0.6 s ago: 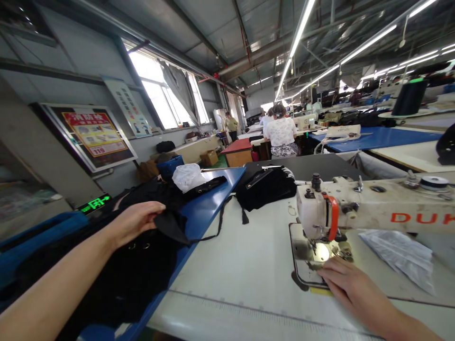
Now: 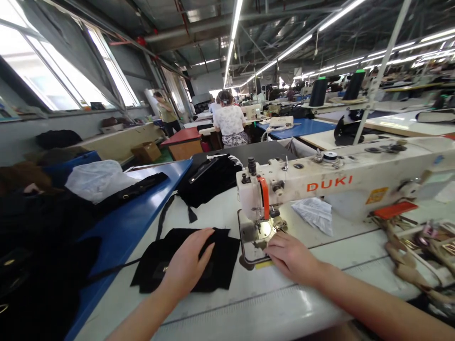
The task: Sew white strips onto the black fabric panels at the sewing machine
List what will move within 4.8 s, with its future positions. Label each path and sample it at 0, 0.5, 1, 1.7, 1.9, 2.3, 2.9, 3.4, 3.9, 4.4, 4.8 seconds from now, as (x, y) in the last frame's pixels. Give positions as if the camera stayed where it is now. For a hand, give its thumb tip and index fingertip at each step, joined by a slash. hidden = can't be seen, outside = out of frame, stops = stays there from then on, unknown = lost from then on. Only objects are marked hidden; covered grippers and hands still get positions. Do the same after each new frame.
black fabric panel: (183, 260) (194, 276) (201, 259) (199, 269) (199, 269) (199, 269) (199, 269) (202, 271) (203, 269) (203, 269) (209, 259)
white label strip: hidden hidden hidden (272, 264) (254, 272) (252, 273) (247, 243) (243, 244) (243, 245) (244, 246) (246, 236)
left hand: (216, 245)/(216, 236) (234, 261)/(236, 244) (238, 255)/(237, 237) (269, 252)/(272, 256) (262, 258)/(260, 265) (254, 268)/(251, 278) (250, 252)/(255, 251) (249, 253)/(255, 251) (248, 253)/(255, 251) (252, 258)/(256, 251) (259, 253)/(260, 238)
right hand: (269, 253)/(266, 259) (266, 264)/(259, 264) (319, 210)/(319, 214) (272, 270)/(272, 273) (264, 263)/(261, 267) (256, 268)/(261, 268) (256, 245)/(257, 249) (265, 271)/(260, 267) (265, 269)/(260, 267) (263, 254)/(261, 253) (266, 242)/(266, 243)

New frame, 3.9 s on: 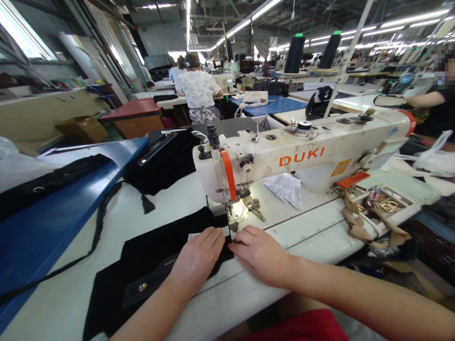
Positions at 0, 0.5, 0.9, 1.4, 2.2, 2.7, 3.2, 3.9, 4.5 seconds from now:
black fabric panel: (155, 272) (155, 271) (165, 258) (170, 248) (174, 243) (138, 283) (148, 216) (156, 162) (156, 162)
white label strip: (210, 233) (212, 233) (214, 222) (216, 217) (216, 213) (204, 236) hidden hidden hidden
left hand: (216, 241)/(224, 236) (220, 246)/(226, 237) (228, 238)/(230, 222) (231, 230)/(232, 216) (229, 223)/(229, 210) (211, 266)/(210, 230) unknown
right hand: (235, 254)/(230, 252) (233, 238)/(232, 237) (236, 226)/(236, 227) (236, 218)/(236, 219) (236, 219)/(238, 221) (239, 226)/(236, 228) (236, 234)/(234, 241) (238, 238)/(231, 245) (237, 241)/(233, 247)

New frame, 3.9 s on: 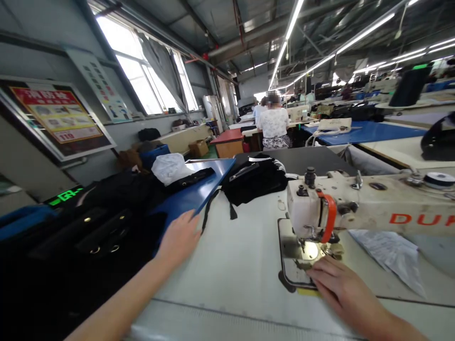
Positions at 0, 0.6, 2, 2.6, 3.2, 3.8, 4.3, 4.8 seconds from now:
black fabric panel: hidden (103, 267) (249, 259) (253, 255) (253, 272) stops
white label strip: hidden hidden hidden (410, 261) (391, 270) (297, 298) (290, 272) (289, 261)
left hand: (200, 228)/(201, 217) (128, 239)/(121, 249) (285, 272)/(287, 248) (286, 273)/(286, 248) (329, 289)/(326, 269) (307, 297)/(301, 306) (294, 274)/(293, 266) (295, 267)/(299, 268)
right hand: (317, 278)/(307, 282) (316, 281)/(308, 285) (401, 256)/(399, 254) (414, 265)/(412, 269) (392, 267)/(387, 272) (312, 290)/(311, 290) (298, 270)/(307, 278) (313, 291)/(304, 283)

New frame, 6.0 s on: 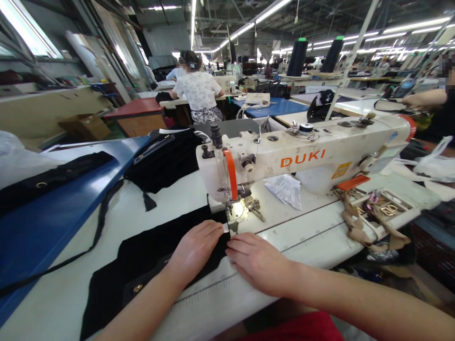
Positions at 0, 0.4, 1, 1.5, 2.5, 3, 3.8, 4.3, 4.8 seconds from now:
black fabric panel: (153, 268) (152, 269) (168, 251) (169, 245) (137, 275) (77, 234) (160, 160) stops
white label strip: (213, 228) (213, 230) (219, 216) (215, 221) (206, 234) hidden hidden hidden hidden
left hand: (220, 235)/(226, 233) (219, 243)/(227, 232) (227, 233)/(233, 217) (227, 231)/(232, 215) (208, 252)/(212, 224) (61, 225)/(79, 216) (106, 210)/(101, 199) outside outside
right hand: (231, 264)/(226, 257) (231, 237)/(230, 234) (237, 221)/(237, 222) (237, 221)/(236, 221) (239, 226)/(234, 227) (237, 234)/(232, 238) (239, 236)/(231, 240) (238, 240)/(232, 244) (238, 239)/(230, 243)

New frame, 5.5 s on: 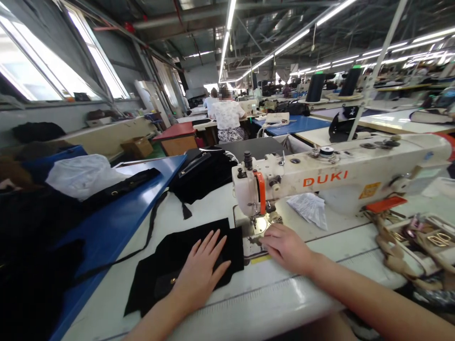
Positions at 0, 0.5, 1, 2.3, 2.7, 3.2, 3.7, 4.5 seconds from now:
black fabric panel: (183, 268) (200, 256) (199, 255) (199, 261) stops
white label strip: hidden hidden (321, 211) (248, 255) (248, 243) (231, 238) (238, 237) (239, 237)
left hand: (227, 261)/(227, 237) (243, 258)/(242, 234) (242, 256)/(240, 233) (248, 250)/(248, 259) (247, 252)/(255, 249) (242, 242)/(246, 243) (248, 242)/(254, 241) (245, 246)/(254, 241)
right hand: (264, 244)/(259, 247) (322, 215)/(320, 211) (322, 218)/(320, 213) (252, 251)/(254, 252) (248, 240)/(251, 243) (260, 270)/(255, 262) (261, 266)/(255, 261) (262, 264)/(255, 262)

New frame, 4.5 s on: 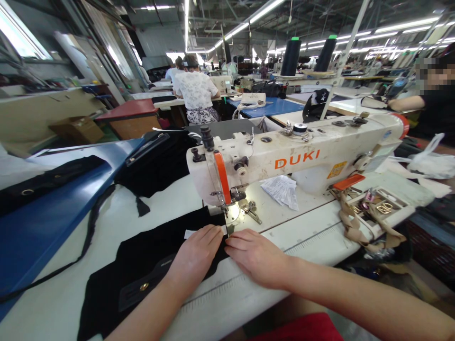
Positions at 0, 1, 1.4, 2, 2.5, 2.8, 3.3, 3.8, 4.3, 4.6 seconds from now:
black fabric panel: (151, 272) (162, 259) (164, 252) (164, 254) (168, 246) (148, 264) (108, 303) (110, 122) (148, 163) (148, 163)
white label strip: (205, 232) (210, 223) (209, 221) (210, 220) (209, 215) (203, 224) (173, 263) (150, 111) (165, 133) (165, 133)
left hand: (213, 241)/(224, 233) (224, 236)/(228, 222) (224, 232)/(228, 218) (224, 232)/(228, 219) (224, 223)/(225, 212) (216, 238)/(222, 223) (133, 326)/(155, 289) (146, 136)/(140, 133) (90, 234)/(86, 210) outside
right hand: (232, 258)/(225, 256) (233, 226)/(234, 228) (232, 223)/(233, 224) (234, 226)/(232, 226) (233, 224)/(234, 224) (236, 226)/(234, 228) (234, 236)/(228, 240) (232, 234)/(227, 240) (234, 242)/(224, 247) (233, 245)/(225, 250)

